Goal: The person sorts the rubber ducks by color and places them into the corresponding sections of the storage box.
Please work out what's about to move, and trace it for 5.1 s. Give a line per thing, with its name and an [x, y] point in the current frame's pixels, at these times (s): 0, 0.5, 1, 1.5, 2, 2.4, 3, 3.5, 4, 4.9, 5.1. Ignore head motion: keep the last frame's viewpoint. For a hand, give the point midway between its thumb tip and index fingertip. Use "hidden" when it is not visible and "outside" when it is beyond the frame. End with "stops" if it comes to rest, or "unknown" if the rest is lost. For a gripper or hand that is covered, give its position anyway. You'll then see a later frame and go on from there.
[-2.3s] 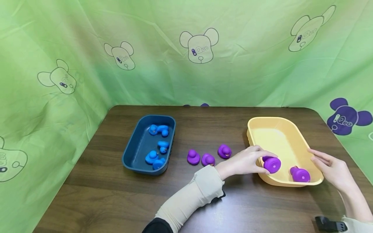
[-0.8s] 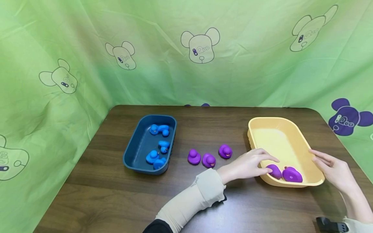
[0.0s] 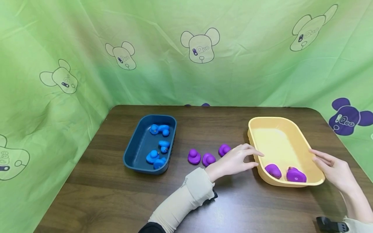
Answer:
purple rubber duck: [224, 150] [224, 150] [224, 150] [224, 150] [224, 150] [224, 150] [226, 151] [226, 151] [226, 151] [233, 147] [235, 144]
left hand: [270, 160] [260, 156] [250, 153] [245, 151] [242, 150] [241, 150] [239, 150] [239, 151] [239, 151] [246, 146] [248, 145]

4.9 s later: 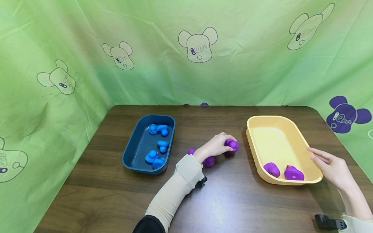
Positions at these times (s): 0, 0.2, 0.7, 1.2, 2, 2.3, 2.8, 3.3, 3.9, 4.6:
purple rubber duck: [231, 146] [234, 144] [241, 141] [250, 140] [263, 145] [265, 148] [268, 150] [270, 152] [270, 155] [261, 147]
left hand: [245, 145] [247, 144] [254, 140] [263, 141] [275, 147] [278, 149] [281, 152] [283, 154] [285, 155] [276, 153]

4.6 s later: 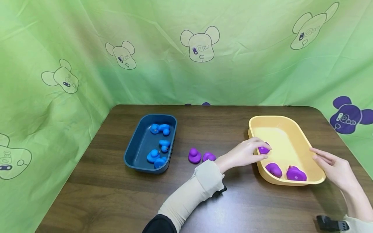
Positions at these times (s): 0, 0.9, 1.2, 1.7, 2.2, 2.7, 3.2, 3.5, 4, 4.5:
purple rubber duck: [209, 157] [209, 157] [209, 157] [209, 157] [209, 157] [209, 157] [212, 159] [211, 158] [211, 159] [217, 156]
left hand: [279, 153] [254, 152] [246, 152] [236, 155] [230, 157] [227, 160] [224, 162] [223, 161] [224, 161] [231, 156]

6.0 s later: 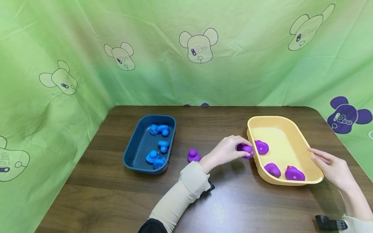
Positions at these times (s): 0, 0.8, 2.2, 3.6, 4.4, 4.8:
purple rubber duck: [245, 151] [260, 151] [271, 157] [286, 153] stops
left hand: [261, 150] [275, 152] [287, 156] [277, 157] [252, 154] [238, 153]

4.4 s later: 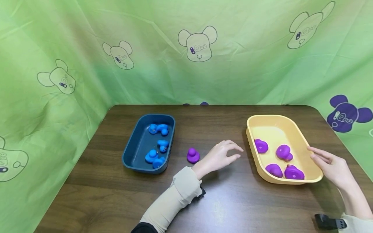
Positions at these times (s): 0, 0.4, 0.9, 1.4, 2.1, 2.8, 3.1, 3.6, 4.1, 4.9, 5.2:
purple rubber duck: [193, 155] [193, 155] [193, 155] [193, 155] [194, 155] [194, 156] [195, 156] [202, 153] [214, 151] [227, 150] [234, 151]
left hand: [251, 153] [237, 152] [224, 151] [214, 151] [206, 152] [204, 152] [206, 151] [213, 149] [225, 147] [239, 147] [245, 147]

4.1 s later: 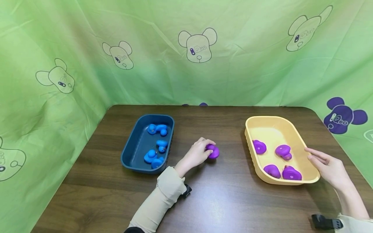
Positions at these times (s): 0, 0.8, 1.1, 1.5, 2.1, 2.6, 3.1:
purple rubber duck: [213, 151] [227, 151] [233, 152] [243, 152] [254, 152] [264, 154] hidden
left hand: [224, 148] [237, 147] [244, 148] [253, 148] [265, 149] [274, 151] unknown

